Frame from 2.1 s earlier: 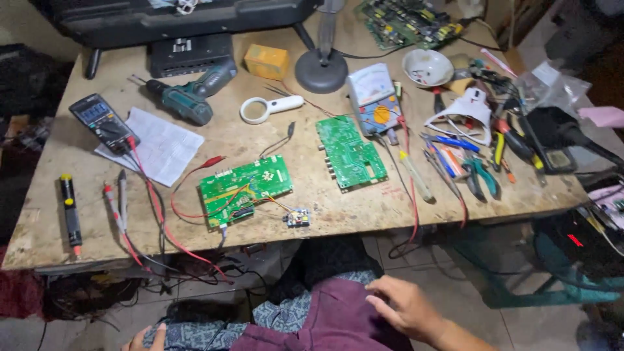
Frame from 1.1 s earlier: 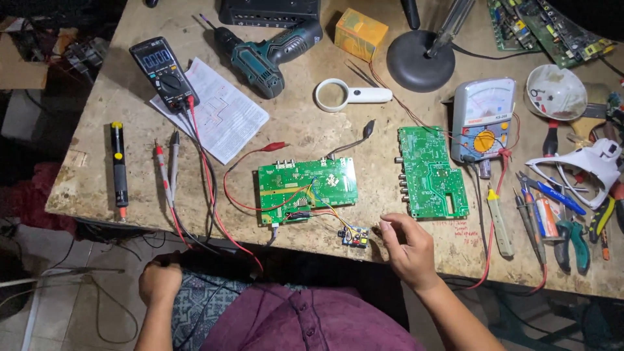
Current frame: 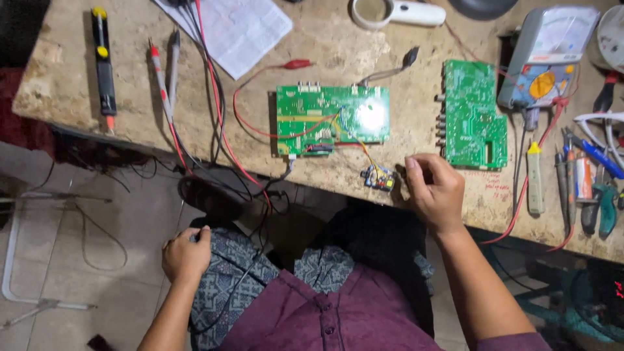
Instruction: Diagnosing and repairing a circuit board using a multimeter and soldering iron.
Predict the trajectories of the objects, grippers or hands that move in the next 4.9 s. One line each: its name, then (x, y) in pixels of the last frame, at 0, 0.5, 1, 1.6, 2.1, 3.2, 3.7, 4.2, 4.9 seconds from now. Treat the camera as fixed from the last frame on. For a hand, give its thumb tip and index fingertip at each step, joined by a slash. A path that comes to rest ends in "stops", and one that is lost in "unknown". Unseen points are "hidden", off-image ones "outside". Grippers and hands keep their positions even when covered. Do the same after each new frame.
green circuit board with yellow transformer: (331, 118) (331, 118) (331, 118) (331, 118) (331, 118) (331, 118) (331, 118) (339, 121) (366, 159)
small blue-backed module: (379, 178) (379, 178) (379, 178) (379, 178) (379, 178) (382, 178) (395, 178) (418, 149) (464, 104)
black power cord with plug: (198, 236) (197, 243) (199, 241) (202, 232) (199, 212) (161, 212) hidden hidden hidden
left hand: (206, 225)/(199, 234) (204, 236)/(199, 242) (207, 235)/(202, 240) (211, 222)/(206, 231) (208, 204)/(203, 219) (161, 200)/(156, 197) (302, 184)/(290, 176) (304, 183)/(301, 178) (295, 176)/(297, 166)
right hand: (410, 158)/(409, 160) (411, 157)/(410, 161) (411, 166)/(407, 169) (406, 168)/(403, 169) (408, 167)/(406, 169) (380, 197)/(395, 159) (395, 189)/(400, 172) (429, 152)/(427, 133) (462, 93)/(464, 71)

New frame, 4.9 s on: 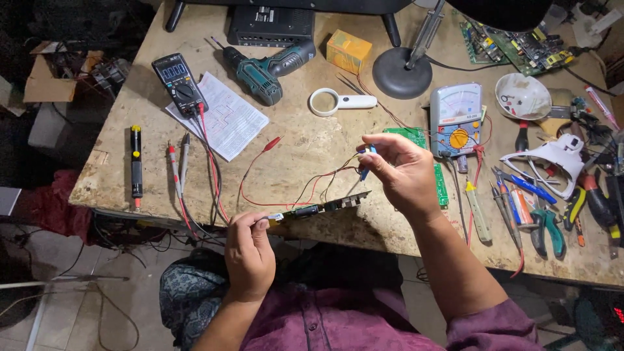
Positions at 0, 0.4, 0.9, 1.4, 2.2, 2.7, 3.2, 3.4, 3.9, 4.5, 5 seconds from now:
green circuit board with yellow transformer: (317, 207) (310, 184) stops
small blue-backed module: (366, 161) (345, 127) (331, 117) (342, 124) stops
black power cord with plug: hidden hidden hidden (204, 229) (181, 262) (179, 267) stops
left hand: (260, 223)/(263, 217) (258, 163)/(261, 166) (265, 159)/(263, 158) (209, 216)/(203, 212) (190, 254)/(186, 261) (189, 257)/(179, 265) (186, 262)/(176, 267) (185, 265)/(176, 268) (186, 263)/(175, 267) (187, 262)/(177, 267) (188, 260)/(180, 265)
right hand: (361, 155)/(362, 141) (341, 113)/(348, 106) (327, 104)/(335, 112) (364, 120)/(366, 117) (345, 143)/(346, 140) (346, 140)/(350, 136) (350, 138)/(352, 135) (350, 138)/(353, 135) stops

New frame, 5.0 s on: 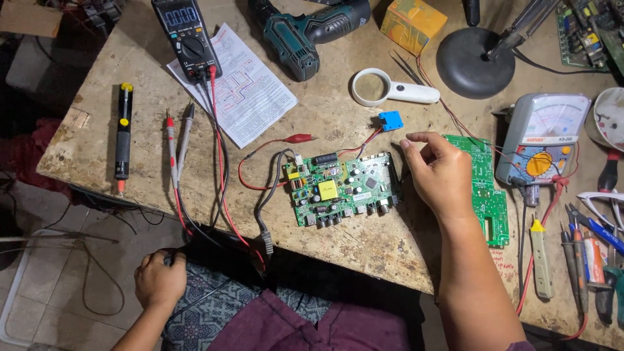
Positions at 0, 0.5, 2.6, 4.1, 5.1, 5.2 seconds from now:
thin red wire: (453, 117) (453, 117) (567, 157) (470, 120) (431, 142) (430, 142)
thin black wire: (463, 132) (463, 132) hidden (382, 66) (341, 113) (341, 114)
right hand: (405, 144)/(408, 144) (406, 143)/(407, 143) (606, 164)/outside (551, 186)/(551, 166) (346, 198)/(342, 189) (340, 189)/(336, 184)

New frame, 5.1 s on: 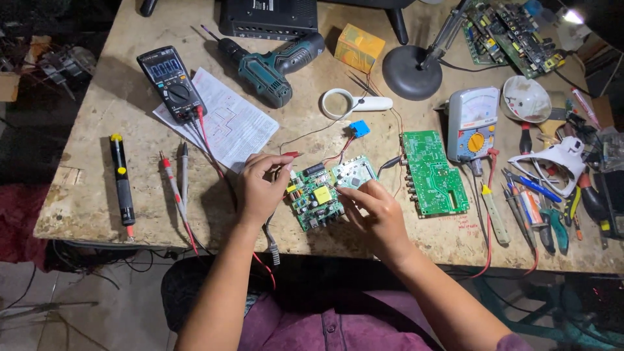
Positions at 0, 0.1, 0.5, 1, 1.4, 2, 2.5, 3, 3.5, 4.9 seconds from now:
right hand: (344, 198)/(340, 192) (337, 192)/(334, 189) (315, 181)/(314, 180) stops

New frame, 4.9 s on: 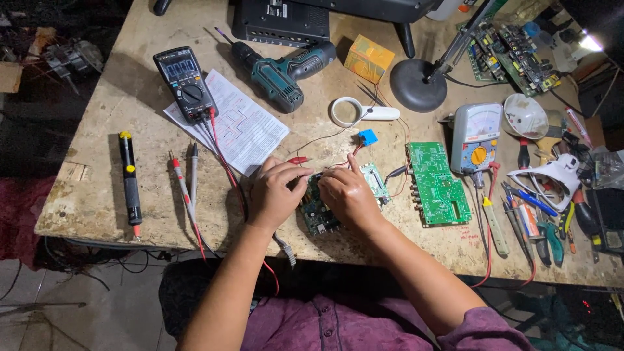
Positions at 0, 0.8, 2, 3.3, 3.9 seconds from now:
thin red wire: (408, 143) (406, 136) (397, 156) stops
thin black wire: (327, 137) (328, 138) (318, 117) stops
left hand: (305, 179)/(311, 173) (303, 174)/(309, 167) (297, 147)/(296, 134) (433, 265)/(431, 260) (431, 267)/(432, 261)
right hand: (320, 186)/(321, 186) (340, 170)/(337, 168) outside outside outside

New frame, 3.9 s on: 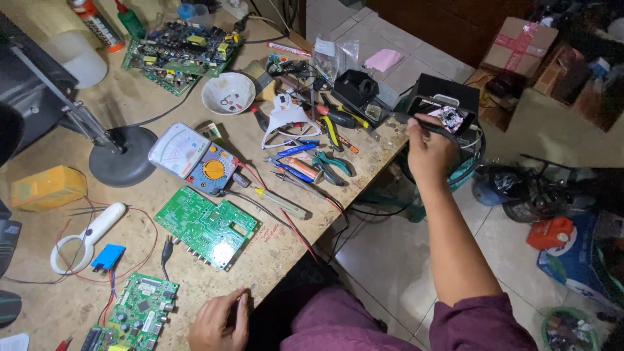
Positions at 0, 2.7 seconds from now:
soldering iron: (426, 124) (257, 161)
left hand: (245, 297)/(244, 290) outside
right hand: (414, 122)/(413, 118) (291, 174)/(284, 166)

